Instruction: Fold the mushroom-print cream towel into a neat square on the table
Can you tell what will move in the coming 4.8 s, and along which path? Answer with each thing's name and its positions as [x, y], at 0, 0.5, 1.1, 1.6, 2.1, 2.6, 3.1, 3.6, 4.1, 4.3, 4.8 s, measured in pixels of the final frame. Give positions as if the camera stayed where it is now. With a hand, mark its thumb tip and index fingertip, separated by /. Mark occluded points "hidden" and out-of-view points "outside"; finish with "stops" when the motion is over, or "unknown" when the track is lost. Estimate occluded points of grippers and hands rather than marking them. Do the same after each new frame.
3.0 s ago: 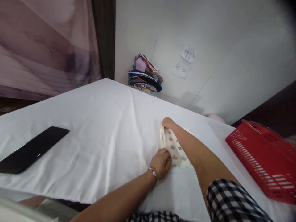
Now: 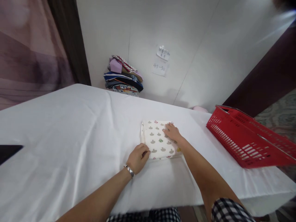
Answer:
left hand: [149, 152]/[149, 155] [152, 158]/[151, 152] [142, 158]/[150, 152] [148, 154]/[144, 155] [145, 156]/[142, 158] [146, 154]/[143, 159] [147, 144]/[145, 148] [157, 143]/[153, 134] stops
right hand: [164, 130]/[165, 125] [183, 145]/[184, 141] [177, 157]/[176, 148] [187, 151]/[186, 146] [186, 151]/[187, 146] [184, 149]/[185, 144] [185, 150]/[185, 145] [185, 150]/[185, 145] [166, 138]/[165, 128] [152, 128]/[152, 122] [151, 128]/[152, 123]

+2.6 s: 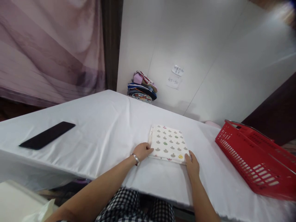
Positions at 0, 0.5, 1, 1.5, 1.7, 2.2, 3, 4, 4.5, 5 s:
cream mushroom-print towel: [168, 143] [168, 143] [169, 142] [168, 143] [167, 143] [167, 143] [167, 144] [169, 144] [170, 143] [178, 144]
left hand: [152, 149]/[148, 153] [154, 142]/[151, 145] [162, 143]/[160, 135] stops
right hand: [187, 154]/[189, 151] [187, 155]/[189, 151] [187, 155]/[188, 151] [170, 138]/[171, 131] [159, 130]/[160, 125] [159, 130]/[160, 126] [170, 132]/[172, 129] [183, 143]/[184, 140] [190, 147]/[193, 143] [178, 159]/[176, 152]

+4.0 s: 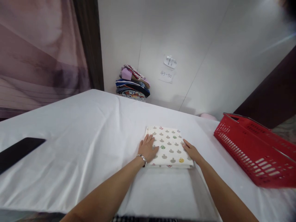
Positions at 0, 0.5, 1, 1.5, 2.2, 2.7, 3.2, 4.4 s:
cream mushroom-print towel: [167, 146] [169, 146] [178, 147] [177, 146] [177, 145] [176, 145] [174, 144] [173, 144]
left hand: [158, 147]/[155, 139] [155, 150]/[150, 139] [151, 142]/[152, 138] [153, 143]/[154, 137] [155, 144]/[153, 134] [156, 143]/[154, 134] [153, 142]/[153, 138] [171, 158]/[174, 151]
right hand: [183, 144]/[183, 139] [191, 148]/[193, 142] [179, 165]/[176, 156] [179, 170]/[177, 162] [178, 167]/[177, 161] [177, 168]/[176, 161] [178, 169]/[175, 162] [199, 150]/[195, 149]

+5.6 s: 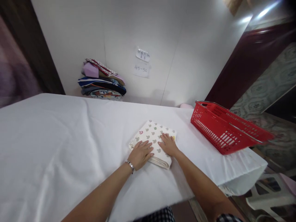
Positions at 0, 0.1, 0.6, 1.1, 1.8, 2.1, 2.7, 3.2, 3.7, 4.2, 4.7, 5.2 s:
cream mushroom-print towel: [154, 141] [154, 141] [154, 142] [156, 146] [156, 146] [159, 147] [157, 146] [155, 147] [157, 147] [150, 140] [141, 136] [143, 138]
left hand: [153, 153]/[155, 149] [151, 151]/[154, 149] [134, 148]/[132, 138] [149, 156]/[148, 145] [142, 145]/[138, 142] [146, 148]/[137, 141] [141, 139]/[136, 140] [138, 144]/[132, 136] [138, 143]/[133, 136] [136, 137]/[129, 129] [130, 137]/[121, 131] [141, 154]/[141, 148]
right hand: [158, 142]/[159, 136] [159, 144]/[160, 137] [168, 155]/[166, 146] [165, 153]/[165, 145] [172, 144]/[173, 140] [172, 145]/[171, 140] [150, 141]/[149, 137] [138, 135]/[137, 130] [167, 129]/[169, 126] [163, 135]/[166, 130] [161, 138]/[163, 135] [167, 145]/[165, 141]

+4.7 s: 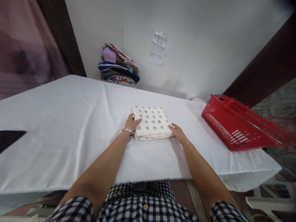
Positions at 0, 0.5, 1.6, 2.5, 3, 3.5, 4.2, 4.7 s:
left hand: [142, 120]/[134, 114] [151, 135]/[151, 131] [152, 135]/[152, 133] [149, 135]/[155, 131] [150, 136]/[154, 135] [153, 139]/[154, 138] [154, 138]/[154, 141] [137, 131]/[136, 136]
right hand: [169, 126]/[171, 124] [175, 132]/[174, 128] [173, 134]/[170, 130] [170, 133]/[167, 131] [171, 134]/[167, 132] [168, 138]/[166, 132] [160, 135]/[157, 130] [160, 136]/[157, 131]

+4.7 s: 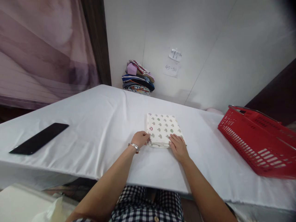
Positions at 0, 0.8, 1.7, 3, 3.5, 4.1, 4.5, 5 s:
cream mushroom-print towel: [164, 129] [164, 129] [165, 129] [163, 130] [171, 133] [171, 133] [172, 132] [169, 132]
left hand: [149, 135]/[148, 139] [149, 137]/[147, 143] [150, 136]/[148, 139] [151, 135]/[148, 134] [165, 149]/[164, 152] [150, 126]/[149, 121] [151, 126]/[150, 121] [147, 124]/[147, 122]
right hand: [171, 143]/[168, 138] [155, 140]/[152, 142] [156, 140]/[153, 138] [179, 136]/[181, 131] [170, 142]/[168, 135] [168, 151]/[164, 144] [167, 152]/[163, 144] [166, 153]/[163, 145]

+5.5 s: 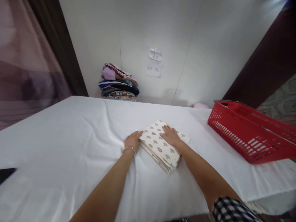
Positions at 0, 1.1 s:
right hand: [159, 135]/[160, 127] [178, 138]/[179, 132]

